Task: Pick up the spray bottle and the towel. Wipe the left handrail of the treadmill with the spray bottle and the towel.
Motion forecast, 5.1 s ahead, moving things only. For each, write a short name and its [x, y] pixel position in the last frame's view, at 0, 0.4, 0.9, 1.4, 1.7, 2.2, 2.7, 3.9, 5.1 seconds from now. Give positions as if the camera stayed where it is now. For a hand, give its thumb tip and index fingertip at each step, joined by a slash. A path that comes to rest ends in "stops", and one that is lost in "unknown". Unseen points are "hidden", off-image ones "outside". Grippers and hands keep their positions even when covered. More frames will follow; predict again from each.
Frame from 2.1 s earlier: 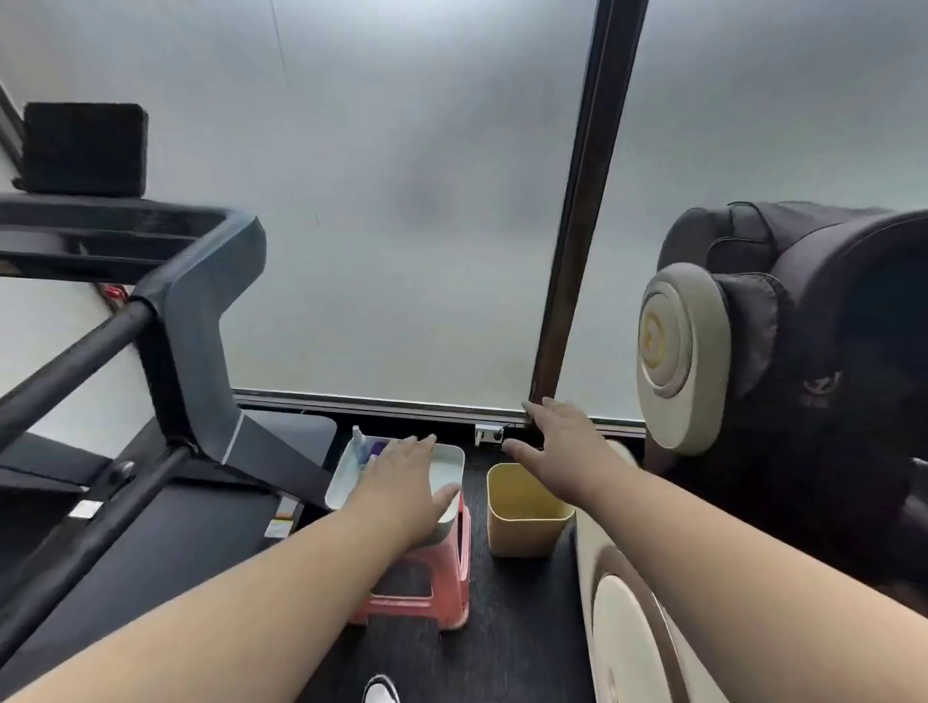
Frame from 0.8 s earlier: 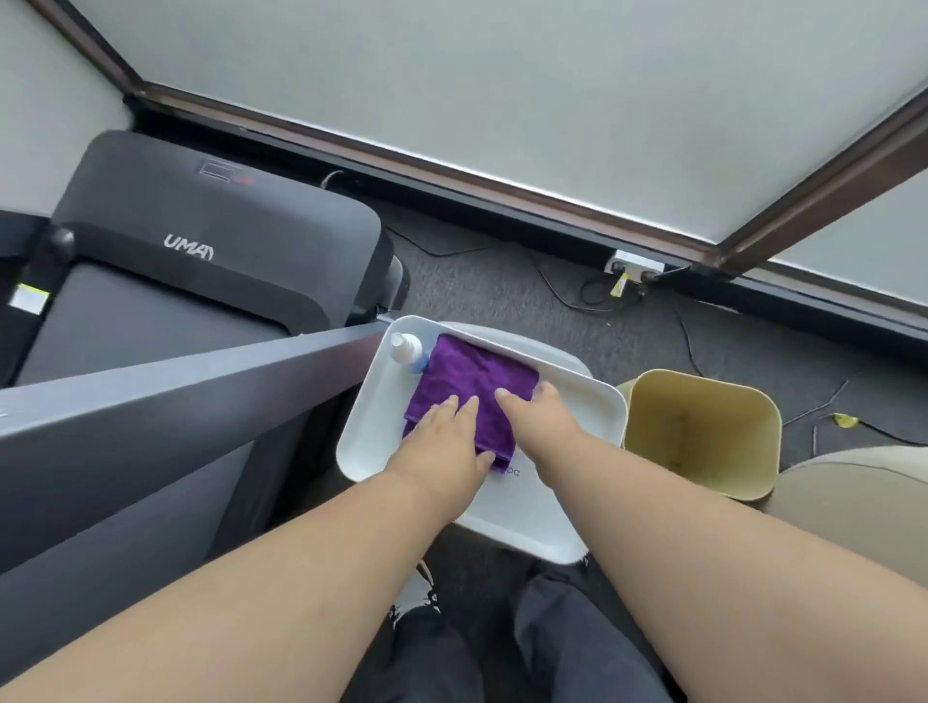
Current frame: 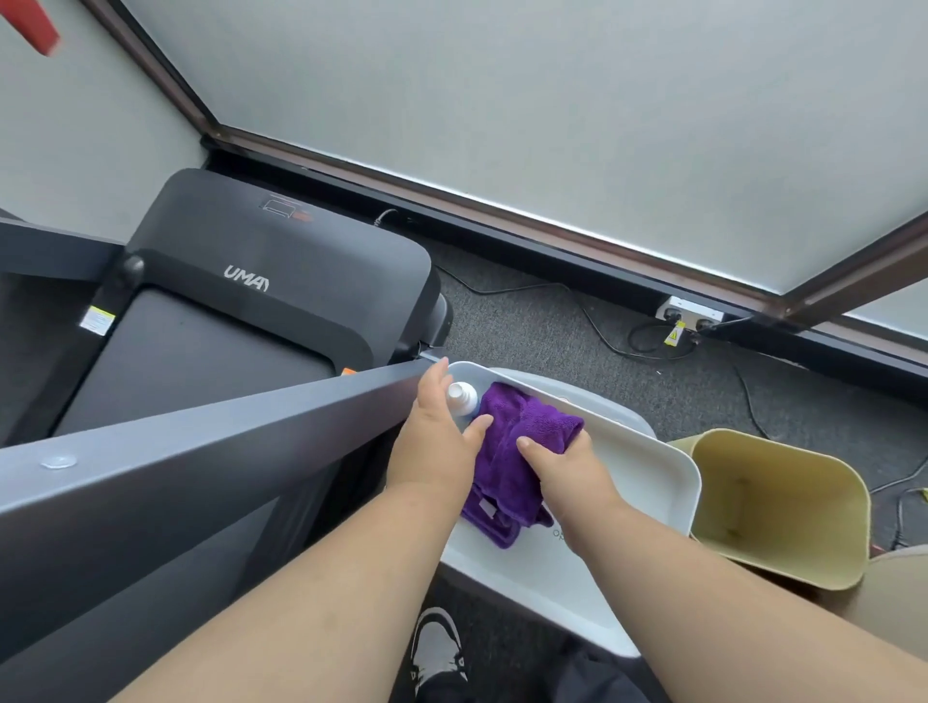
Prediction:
small white and blue spray bottle: [463, 400] [460, 401] [427, 445] hidden hidden hidden hidden hidden hidden
purple towel: [515, 457] [511, 463] [558, 567] hidden hidden hidden hidden hidden hidden
left hand: [485, 414]/[442, 357] [464, 406]/[427, 358] [442, 482]/[338, 314] unknown
right hand: [520, 434]/[536, 424] [539, 412]/[525, 417] [627, 449]/[562, 468] unknown

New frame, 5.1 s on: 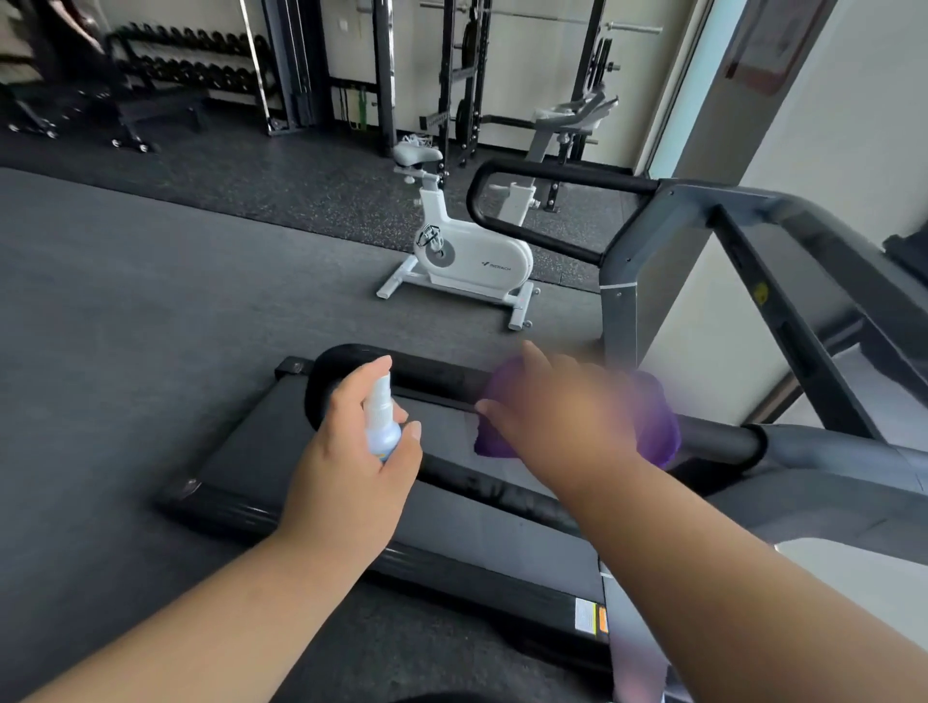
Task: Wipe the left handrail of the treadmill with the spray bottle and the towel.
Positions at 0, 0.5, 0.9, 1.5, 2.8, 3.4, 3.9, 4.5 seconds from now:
small white and blue spray bottle: [381, 432] [261, 385] [190, 364] [180, 380] [166, 393] [206, 399] [292, 410] [468, 462]
purple towel: [580, 415] [432, 376] [407, 380] [359, 374] [359, 381] [438, 380] [406, 360] [681, 441]
left hand: [415, 431]/[400, 377] [294, 392]/[277, 333] [220, 371]/[204, 318] [210, 386]/[198, 326] [205, 407]/[180, 349] [246, 413]/[223, 354] [323, 429]/[319, 366] [489, 482]/[509, 422]
right hand: [480, 396]/[529, 344] [343, 377]/[387, 322] [341, 358]/[395, 324] [300, 392]/[323, 344] [299, 422]/[308, 404] [393, 355]/[434, 341] [335, 361]/[371, 332] [636, 405]/[649, 397]

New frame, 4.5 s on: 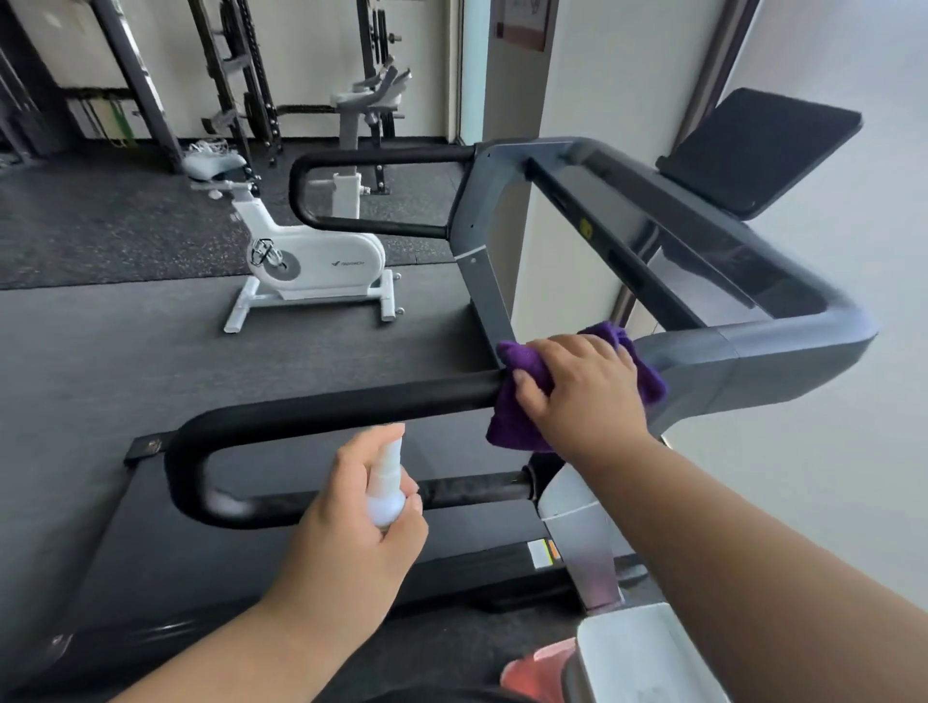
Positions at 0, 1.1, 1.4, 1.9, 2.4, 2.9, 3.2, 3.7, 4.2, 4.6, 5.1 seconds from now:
small white and blue spray bottle: [386, 497] [346, 514] [197, 547] outside outside [29, 597] [185, 563] [429, 512] [418, 517] [261, 535] [25, 593]
purple towel: [568, 386] [450, 396] [338, 411] [228, 459] [249, 433] [240, 436] [357, 418] [542, 391] [549, 389] [408, 407] [219, 434]
left hand: [415, 504]/[413, 441] [375, 514]/[364, 444] [246, 537]/[216, 467] [56, 616]/outside [20, 627]/outside [110, 593]/[50, 532] [244, 565]/[210, 509] [458, 524]/[469, 459] [444, 524]/[452, 457] [300, 543]/[293, 465] [96, 591]/[62, 507]
right hand: [522, 369]/[530, 356] [379, 436]/[388, 369] [253, 450]/[260, 376] [205, 550]/[198, 543] [178, 450]/[216, 388] [165, 467]/[190, 408] [296, 434]/[325, 377] [494, 404]/[512, 354] [483, 372]/[510, 357] [322, 394]/[372, 388] [154, 492]/[139, 465]

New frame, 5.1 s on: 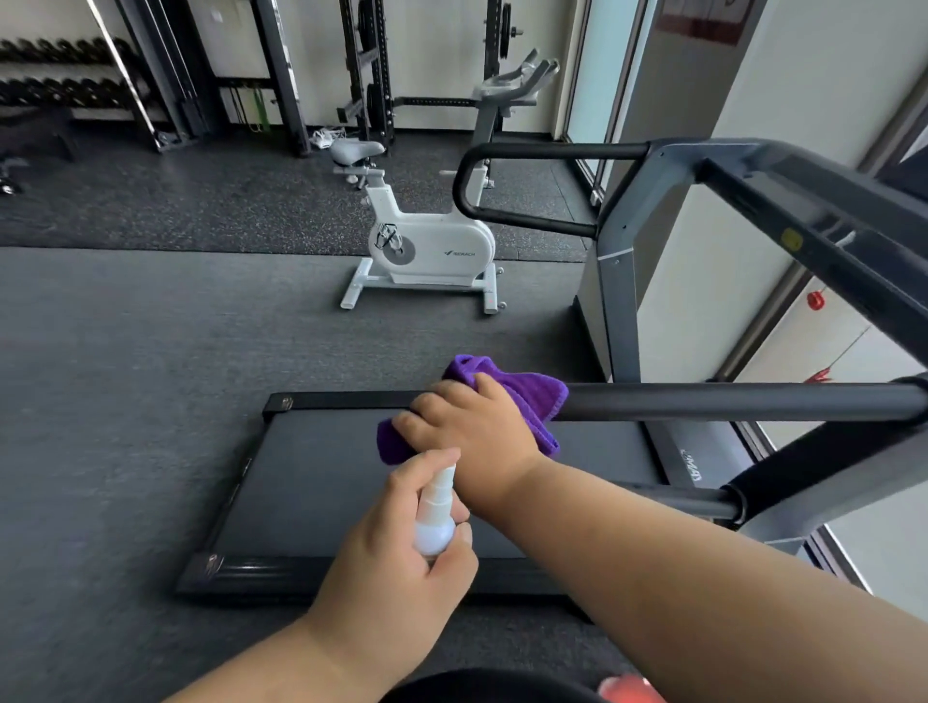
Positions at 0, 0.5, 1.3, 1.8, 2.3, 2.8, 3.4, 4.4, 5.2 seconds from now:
small white and blue spray bottle: [432, 528] [473, 492] [890, 398] [849, 398] [685, 390] [544, 401] [411, 433] [798, 474] [829, 503]
purple towel: [481, 407] [531, 519] outside [921, 540] [781, 522] [639, 524] [509, 515] outside [848, 407]
left hand: [467, 537]/[470, 458] [503, 501]/[518, 439] [882, 412]/[915, 368] [845, 407]/[871, 357] [685, 400]/[698, 349] [547, 408]/[554, 358] [421, 437]/[418, 395] [818, 476]/[822, 408] [854, 512]/[847, 436]
right hand: [427, 451]/[413, 425] [489, 547]/[495, 487] outside/[919, 480] [927, 515]/[887, 481] [780, 506]/[746, 465] [623, 516]/[613, 470] [489, 510]/[498, 466] outside [823, 395]/[807, 382]

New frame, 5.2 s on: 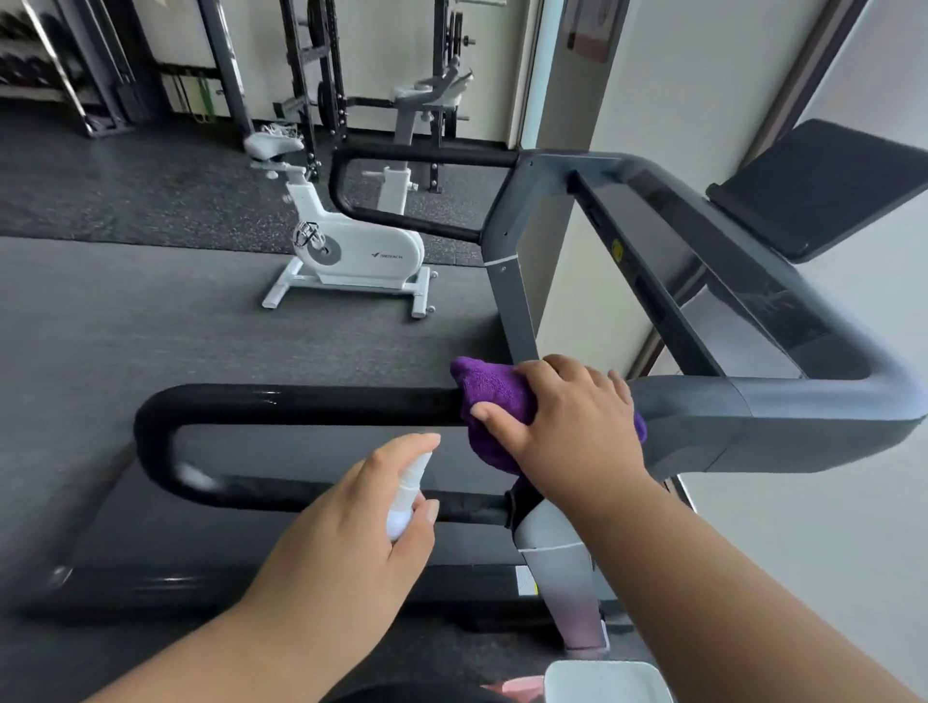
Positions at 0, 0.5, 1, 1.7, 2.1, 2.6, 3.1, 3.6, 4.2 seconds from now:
small white and blue spray bottle: [402, 509] [429, 530] [348, 551] [347, 536] [386, 498] [401, 511] [447, 512] [437, 523] [290, 533]
purple towel: [529, 412] [424, 399] [454, 410] [545, 418] [430, 401] [542, 411] [530, 416] [449, 399] [467, 410]
left hand: [437, 518]/[434, 439] [465, 539]/[471, 462] [391, 545]/[383, 468] [387, 531]/[380, 452] [424, 496]/[414, 430] [440, 518]/[430, 440] [485, 519]/[480, 441] [478, 530]/[480, 447] [336, 536]/[327, 452]
right hand: [482, 399]/[519, 387] [373, 433]/[407, 374] [421, 443]/[413, 369] [519, 434]/[505, 375] [417, 444]/[401, 368] [515, 444]/[522, 384] [519, 447]/[496, 363] [385, 437]/[437, 386] [383, 424]/[440, 382]

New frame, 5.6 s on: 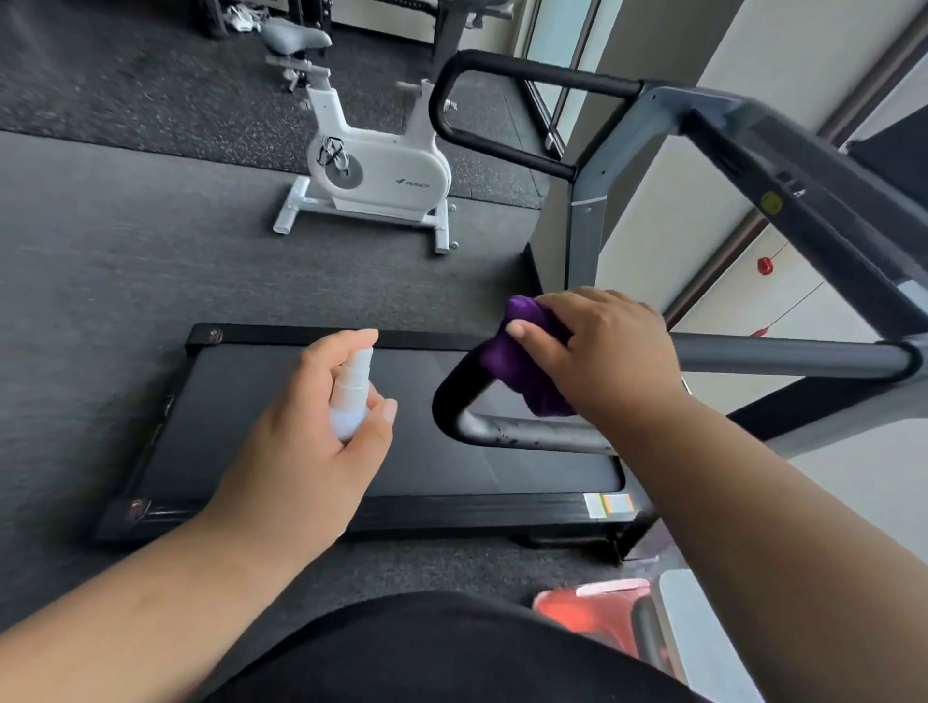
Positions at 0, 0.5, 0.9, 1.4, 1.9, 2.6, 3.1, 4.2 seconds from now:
small white and blue spray bottle: [348, 410] [332, 432] [330, 437] [351, 427] [431, 425] [661, 429] [808, 459] [427, 435]
purple towel: [551, 354] [482, 378] [507, 356] [494, 356] [545, 344] [684, 360] [840, 365] [531, 340]
left hand: [391, 411]/[382, 345] [376, 438]/[360, 365] [373, 442]/[360, 373] [397, 434]/[388, 360] [470, 432]/[471, 360] [695, 456]/[712, 385] [819, 481]/[870, 417] [472, 435]/[461, 360]
right hand: [517, 317]/[526, 309] [425, 432]/[421, 427] [440, 348]/[477, 340] [437, 358]/[459, 339] [474, 355]/[498, 324] [671, 330]/[671, 317] [848, 334]/[835, 327] [442, 367]/[472, 363]

